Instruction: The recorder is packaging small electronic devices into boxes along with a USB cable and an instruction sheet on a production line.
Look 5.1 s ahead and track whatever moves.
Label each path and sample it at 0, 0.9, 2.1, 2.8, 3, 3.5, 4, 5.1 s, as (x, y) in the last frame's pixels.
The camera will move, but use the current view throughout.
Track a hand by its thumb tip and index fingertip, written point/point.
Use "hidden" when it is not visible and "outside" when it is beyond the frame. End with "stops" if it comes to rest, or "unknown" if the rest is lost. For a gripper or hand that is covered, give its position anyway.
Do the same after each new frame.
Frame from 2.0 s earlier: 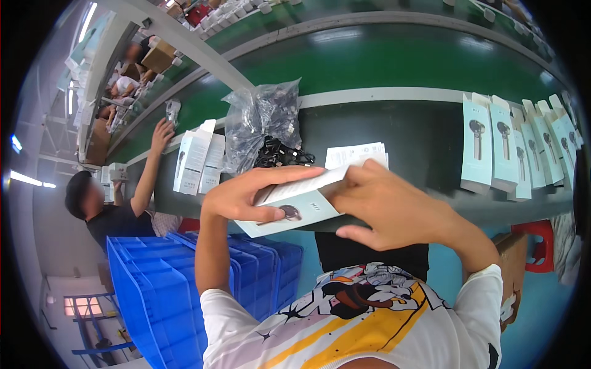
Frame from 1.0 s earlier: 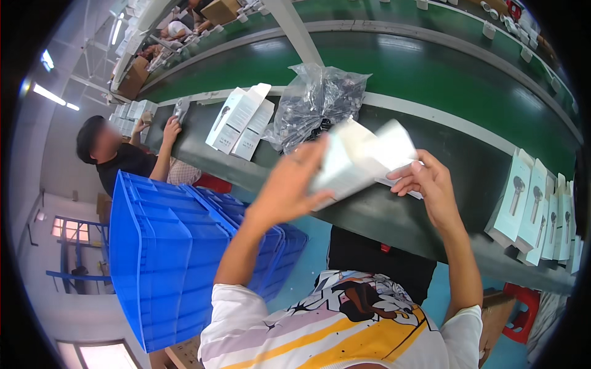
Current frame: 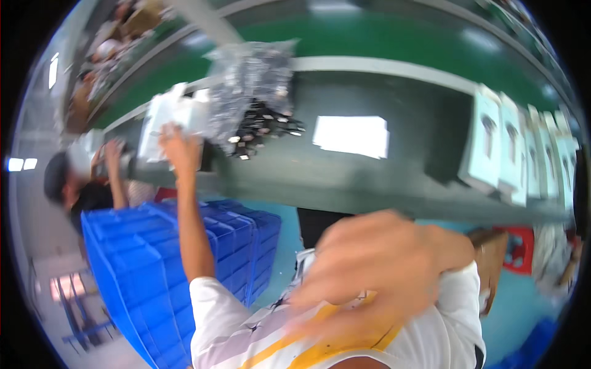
pale teal product box: (483, 140) (483, 140) (483, 140) (483, 140) (483, 140) (483, 140) (483, 140) (453, 126)
coiled black USB cable: hidden hidden (352, 131) (352, 129) (354, 131) (355, 130) (372, 135) (504, 135)
white instruction sheet: (351, 135) (351, 135) (351, 135) (355, 132) (356, 133) (359, 133) (357, 143) (505, 133)
left hand: (192, 136)/(174, 123) (284, 137)/(282, 133) (343, 147)/(347, 121) (331, 119)/(326, 118) (347, 120)/(344, 98) (356, 137)/(349, 131) (369, 145)/(358, 141) (454, 143)/(437, 97)
right hand: (323, 316)/(308, 312) (296, 135)/(300, 129) (371, 138)/(373, 132) (374, 136)/(379, 128) (373, 138)/(376, 130) (376, 155)/(372, 99) (378, 149)/(388, 141) (515, 152)/(517, 138)

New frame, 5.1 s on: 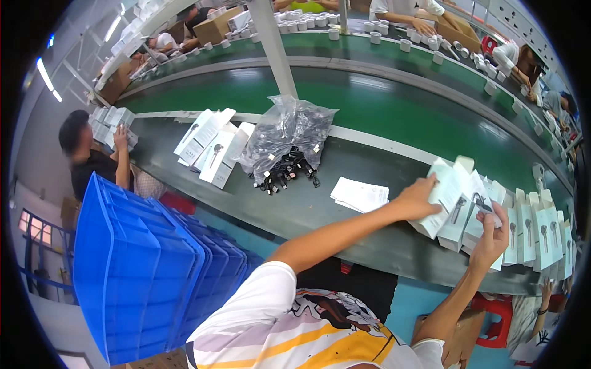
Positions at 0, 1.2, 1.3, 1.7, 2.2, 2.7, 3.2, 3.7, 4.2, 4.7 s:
pale teal product box: (440, 198) (374, 174) (378, 170) (362, 168) (354, 172) (335, 171) (281, 160) (221, 140) (220, 138) (224, 145)
left hand: (438, 211)/(430, 174) (332, 195)/(370, 165) (331, 193)/(368, 162) (328, 197)/(355, 160) (326, 211)/(341, 167) (309, 213)/(318, 170) (259, 194)/(255, 155) (215, 157)/(209, 132) (209, 149)/(204, 127) (228, 165)/(221, 142)
right hand: (489, 216)/(493, 205) (407, 197)/(394, 174) (409, 192)/(400, 167) (420, 196)/(411, 167) (482, 300)/(521, 320) unknown

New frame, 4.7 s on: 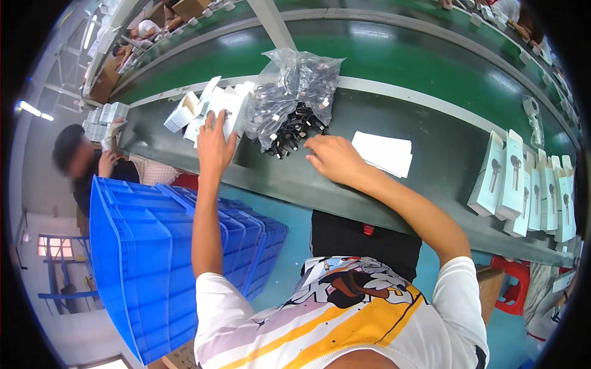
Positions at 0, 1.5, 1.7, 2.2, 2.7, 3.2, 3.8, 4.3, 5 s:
pale teal product box: (224, 113) (226, 126) stops
coiled black USB cable: hidden (367, 143) (381, 149) (376, 153) (377, 155) (377, 153) (391, 148) (407, 159) (447, 181)
white instruction sheet: (382, 152) (382, 152) (382, 152) (390, 155) (388, 154) (391, 153) (409, 148) (433, 167) (468, 183)
left hand: (232, 133)/(221, 110) (341, 168)/(349, 144) (370, 166)/(373, 129) (371, 165)/(372, 138) (369, 164)/(374, 143) (371, 146)/(368, 144) (382, 153)/(379, 147) (399, 160)/(394, 161) (444, 172)/(436, 172)
right hand: (309, 158)/(310, 149) (379, 146)/(381, 145) (396, 152)/(397, 149) (390, 156)/(390, 140) (390, 156)/(391, 147) (390, 155)/(392, 146) (401, 156)/(398, 138) (411, 174)/(418, 145) (451, 192)/(455, 183)

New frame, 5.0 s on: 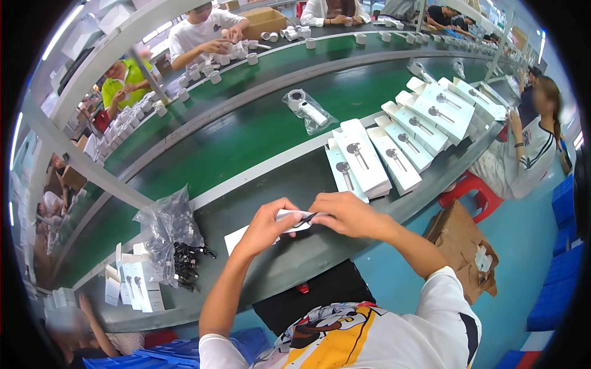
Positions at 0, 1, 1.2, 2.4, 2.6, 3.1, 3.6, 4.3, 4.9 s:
pale teal product box: (361, 159) (326, 168) (276, 170) (230, 229) (229, 232) (231, 235) (233, 241) (238, 246) (131, 256)
coiled black USB cable: (308, 219) (340, 149) (317, 157) hidden hidden hidden hidden hidden hidden
white instruction sheet: (298, 220) (332, 152) (305, 160) hidden hidden hidden hidden hidden hidden
left hand: (299, 215)/(298, 218) (338, 170)/(319, 151) (286, 179)/(253, 145) (244, 245)/(222, 208) (249, 246)/(220, 213) (252, 248)/(221, 215) (252, 253)/(225, 218) (255, 262)/(232, 226) (147, 271)/(115, 263)
right hand: (316, 224)/(315, 214) (347, 160)/(345, 160) (328, 166)/(323, 165) (269, 219)/(261, 214) (275, 219)/(259, 206) (279, 219)/(265, 205) (283, 231)/(273, 221) (282, 244)/(274, 224) (291, 220)/(276, 210)

